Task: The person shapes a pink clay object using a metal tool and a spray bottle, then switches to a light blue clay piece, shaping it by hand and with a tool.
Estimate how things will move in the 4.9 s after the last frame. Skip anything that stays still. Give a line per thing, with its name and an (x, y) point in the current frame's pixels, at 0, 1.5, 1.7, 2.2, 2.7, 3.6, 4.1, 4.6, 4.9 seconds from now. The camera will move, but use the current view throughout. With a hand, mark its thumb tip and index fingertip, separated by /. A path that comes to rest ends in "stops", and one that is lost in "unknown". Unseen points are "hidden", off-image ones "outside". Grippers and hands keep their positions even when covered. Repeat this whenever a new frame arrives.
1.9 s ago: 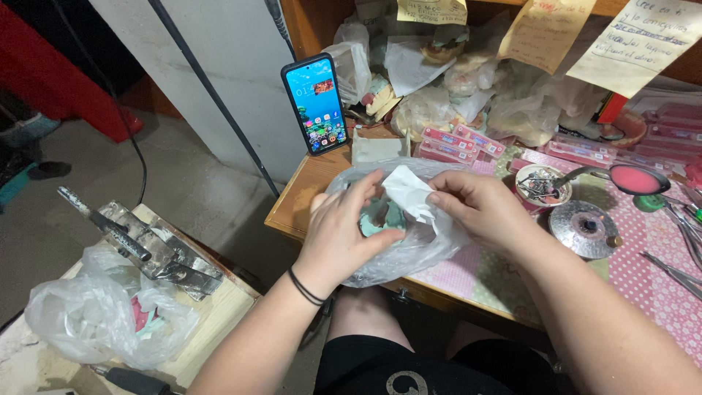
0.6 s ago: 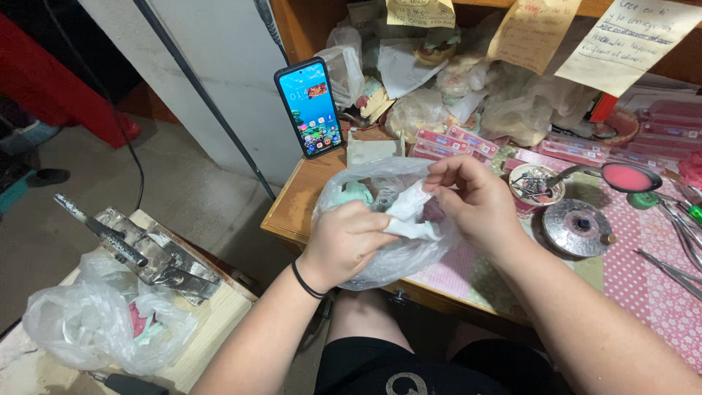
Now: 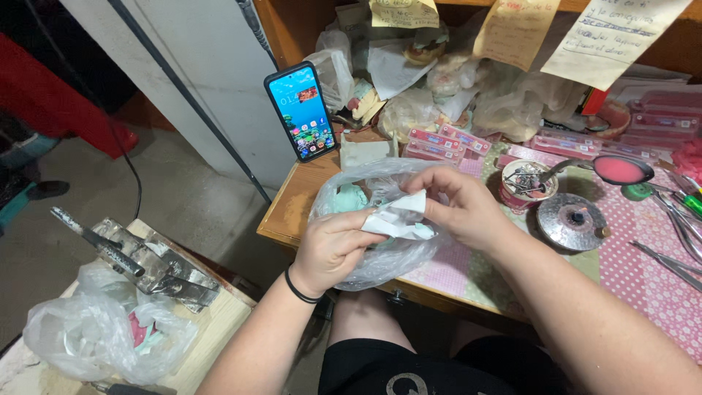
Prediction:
mint green full-palate dental impression: (349, 200) (348, 203) (350, 200) (334, 197) (362, 204) (484, 258) (511, 255) stops
mint green U-shaped dental impression: (368, 227) (368, 227) (368, 227) (368, 227) (368, 227) (381, 219) (374, 219) (387, 208) (369, 190)
white piece of paper: (399, 217) (378, 186) (377, 174) (403, 180) stops
translucent plastic bag: (380, 236) (364, 228) (361, 228) (365, 222) (372, 210) (372, 210) (369, 209) (367, 194) (375, 203)
left hand: (368, 233)/(385, 239) (337, 226)/(339, 174) (345, 223)/(339, 168) (340, 217)/(322, 180) (370, 234)/(346, 184) (374, 233)/(370, 220) (361, 236)/(358, 216) (363, 200)/(372, 190) (343, 182)/(330, 155)
right hand: (408, 203)/(408, 180) (396, 201)/(393, 191) (398, 190)/(383, 185) (395, 203)/(382, 190) (386, 207)/(373, 190) (520, 249)/(500, 221) (434, 251)/(414, 242) (433, 251)/(416, 231) (427, 255)/(413, 228)

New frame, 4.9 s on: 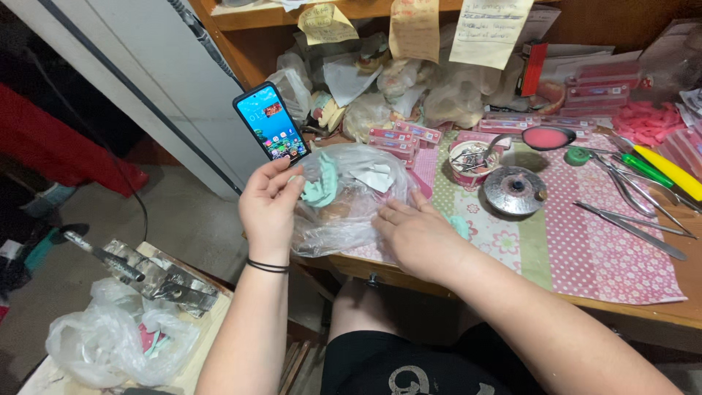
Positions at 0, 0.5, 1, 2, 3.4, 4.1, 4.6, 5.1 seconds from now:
mint green U-shaped dental impression: (321, 184) (452, 233) (525, 237) (621, 265) outside outside outside outside
left hand: (303, 182)/(289, 160) (434, 217)/(426, 189) (515, 266)/(505, 197) (631, 297)/(620, 230) outside outside outside outside
right hand: (389, 240)/(376, 219) (468, 235)/(465, 205) (546, 245)/(545, 226) (655, 290)/(653, 261) outside outside outside outside

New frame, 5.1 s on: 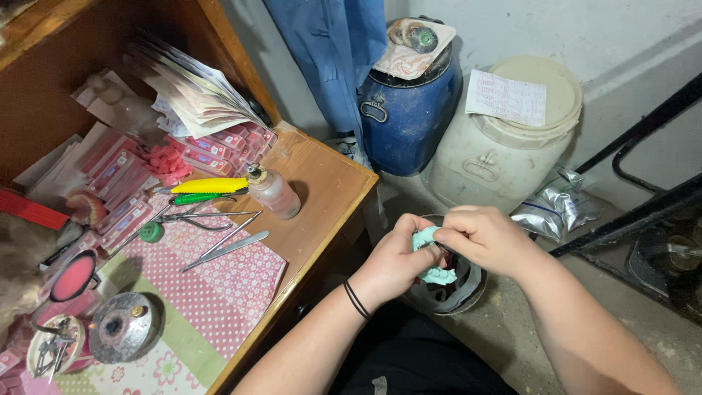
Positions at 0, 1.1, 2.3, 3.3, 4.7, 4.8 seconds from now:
mint green U-shaped dental impression: (432, 255) (423, 247) (115, 357) (96, 386) (463, 253) (461, 253)
yellow utility knife: (208, 185) (208, 185) (182, 189) (233, 241) (470, 253) (468, 253)
left hand: (441, 251)/(438, 237) (430, 252)/(423, 245) (142, 375)/(85, 328) outside/(66, 346) (477, 271)/(476, 211) (472, 270)/(473, 213)
right hand: (437, 233)/(449, 244) (429, 224)/(435, 235) (191, 222)/(178, 212) (193, 282)/(203, 262) (473, 266)/(488, 268) (470, 263)/(486, 271)

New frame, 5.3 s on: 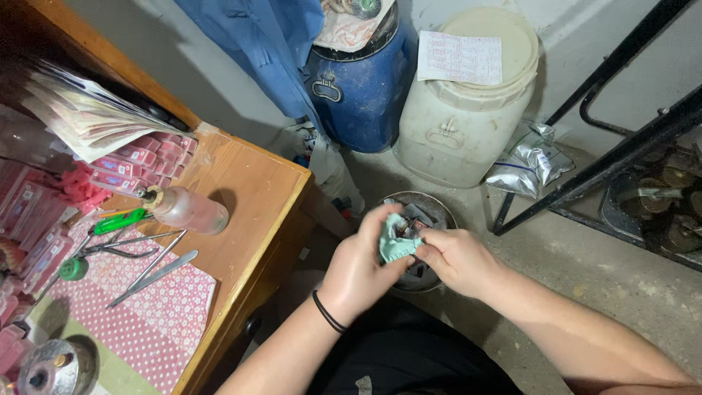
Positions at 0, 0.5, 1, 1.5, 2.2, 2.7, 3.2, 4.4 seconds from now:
mint green U-shaped dental impression: (396, 241) (385, 234) (392, 248) (385, 247) (383, 238) (379, 236) stops
left hand: (409, 258)/(399, 203) (403, 252)/(382, 200) (404, 265)/(394, 218) (399, 261)/(386, 207) (397, 246)/(369, 201) (392, 251)/(366, 211) (399, 251)/(384, 218) (397, 249)/(382, 224)
right hand: (415, 244)/(427, 256) (417, 238)/(428, 249) (401, 267)/(426, 256) (407, 260)/(422, 246) (403, 237)/(411, 240) (411, 232)/(407, 231) (405, 225)/(403, 234) (391, 213)/(396, 246)

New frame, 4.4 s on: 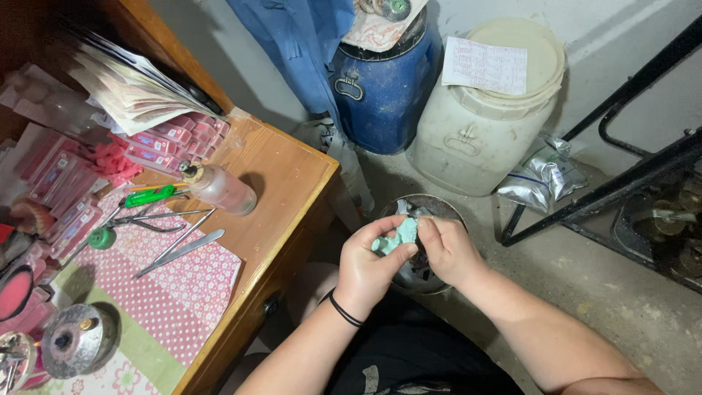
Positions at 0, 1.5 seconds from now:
left hand: (417, 248)/(402, 223) (397, 241)/(396, 215)
right hand: (417, 211)/(418, 244) (398, 287)/(427, 232)

